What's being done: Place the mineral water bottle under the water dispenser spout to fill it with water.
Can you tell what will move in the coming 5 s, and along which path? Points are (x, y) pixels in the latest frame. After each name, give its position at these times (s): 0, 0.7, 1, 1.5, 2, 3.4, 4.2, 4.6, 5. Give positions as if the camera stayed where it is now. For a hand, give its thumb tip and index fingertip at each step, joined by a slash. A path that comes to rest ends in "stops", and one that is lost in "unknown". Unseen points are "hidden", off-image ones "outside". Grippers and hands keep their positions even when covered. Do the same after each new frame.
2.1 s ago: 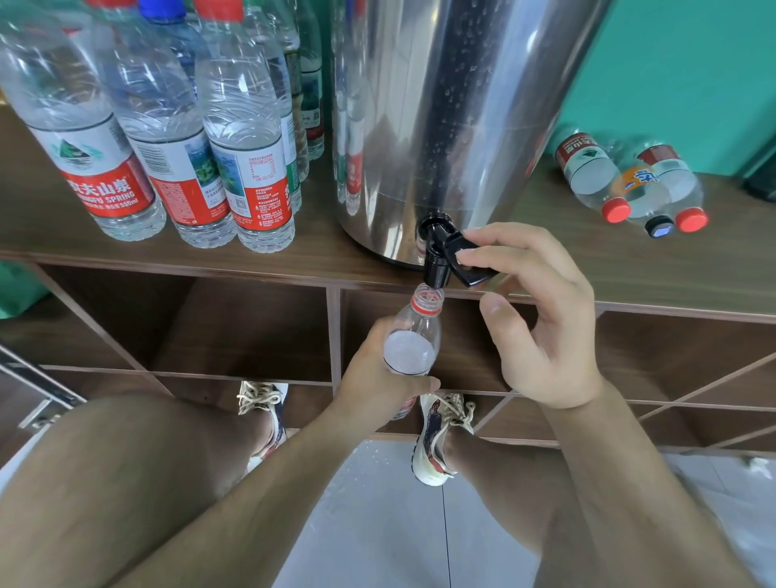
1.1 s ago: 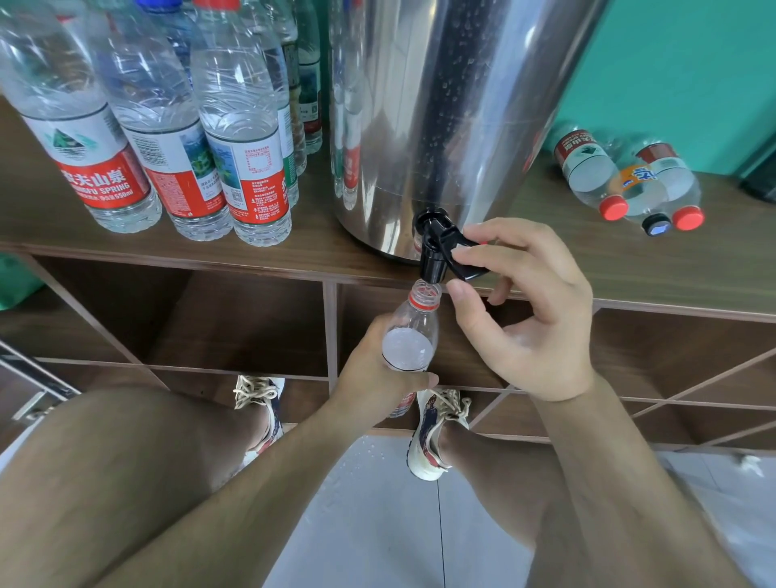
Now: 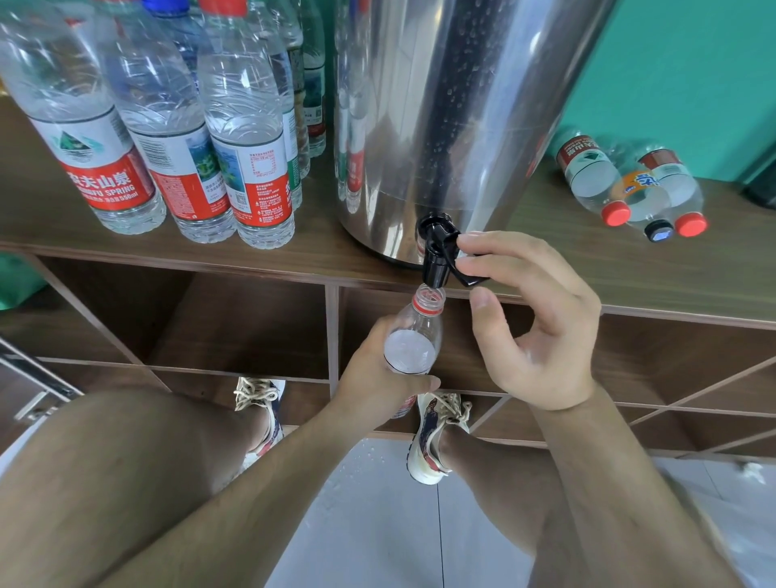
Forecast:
right hand: (483, 281)/(468, 263) (485, 280)/(468, 266) (489, 276)/(468, 265) (491, 274)/(467, 262) (495, 295)/(464, 266) (487, 278)/(468, 261) stops

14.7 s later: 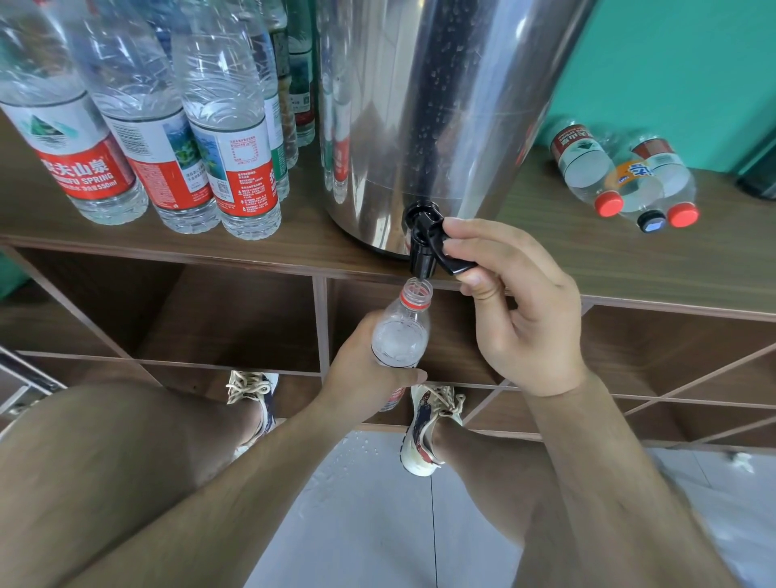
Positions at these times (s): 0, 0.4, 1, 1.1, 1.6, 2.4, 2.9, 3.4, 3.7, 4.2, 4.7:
black dispenser tap lever: (452, 250) (452, 250) (451, 251) (451, 250) (452, 250) (452, 249) (452, 248) (453, 248) (453, 246) (436, 193) (436, 196)
right hand: (474, 258)/(452, 242) (475, 257)/(451, 240) (476, 258)/(453, 241) (475, 259)/(452, 242) (475, 257)/(454, 242) (479, 254)/(454, 240) (480, 253)/(454, 243) (485, 253)/(455, 243) (485, 248)/(455, 239) (464, 199)/(449, 170) (504, 260)/(526, 230)

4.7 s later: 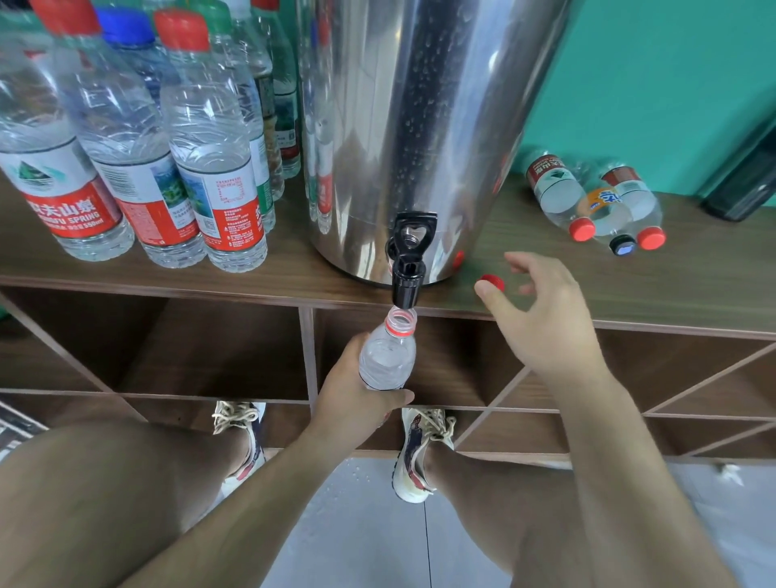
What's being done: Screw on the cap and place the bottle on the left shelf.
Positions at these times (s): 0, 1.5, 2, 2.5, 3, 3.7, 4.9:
clear water bottle with red and white label: (386, 364) (403, 379) (434, 409) (483, 409) (512, 381) (587, 222) (534, 153)
red bottle cap: (491, 284) (443, 336) (507, 354) (585, 333) (595, 281) (664, 112) (573, 59)
left hand: (414, 396)/(389, 345) (410, 417)/(403, 369) (436, 450)/(451, 392) (494, 449)/(507, 381) (547, 404)/(513, 337) (581, 263)/(552, 192) (543, 263)/(549, 217)
right hand: (483, 287)/(504, 258) (450, 348)/(432, 327) (480, 335)/(490, 343) (526, 300)/(582, 339) (525, 294)/(558, 296) (610, 111)/(630, 119) (578, 250)/(599, 233)

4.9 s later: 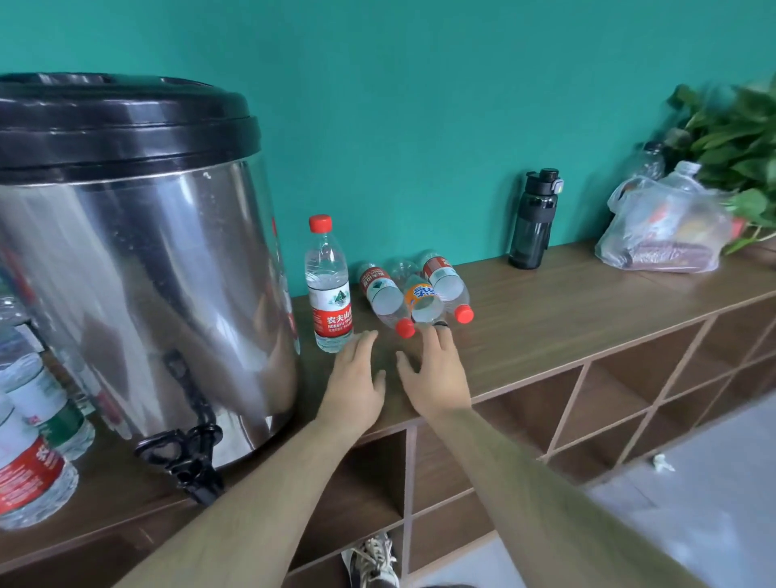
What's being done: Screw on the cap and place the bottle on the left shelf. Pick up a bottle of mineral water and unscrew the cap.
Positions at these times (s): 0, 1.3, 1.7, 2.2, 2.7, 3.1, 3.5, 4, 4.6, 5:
clear water bottle with red and white label: (382, 292) (303, 521) outside outside outside outside (248, 548) (250, 541) (254, 538) (255, 537)
red bottle cap: (405, 327) outside outside outside outside (194, 426) hidden hidden hidden (309, 443)
black dispenser tap lever: (167, 451) (167, 451) (167, 451) (167, 451) (167, 451) (167, 451) (184, 430) (201, 439) (229, 461) (240, 463)
left hand: (379, 372)/(370, 331) outside/(310, 486) outside outside outside outside/(224, 584) (262, 582)/(232, 535) (260, 575)/(229, 528) (265, 569)/(232, 523) (268, 567)/(234, 515)
right hand: (400, 352)/(413, 331) outside outside outside outside (218, 405)/(189, 431) (148, 456)/(160, 432) (160, 457)/(178, 452) (197, 492)/(190, 498) (329, 428)/(299, 418)

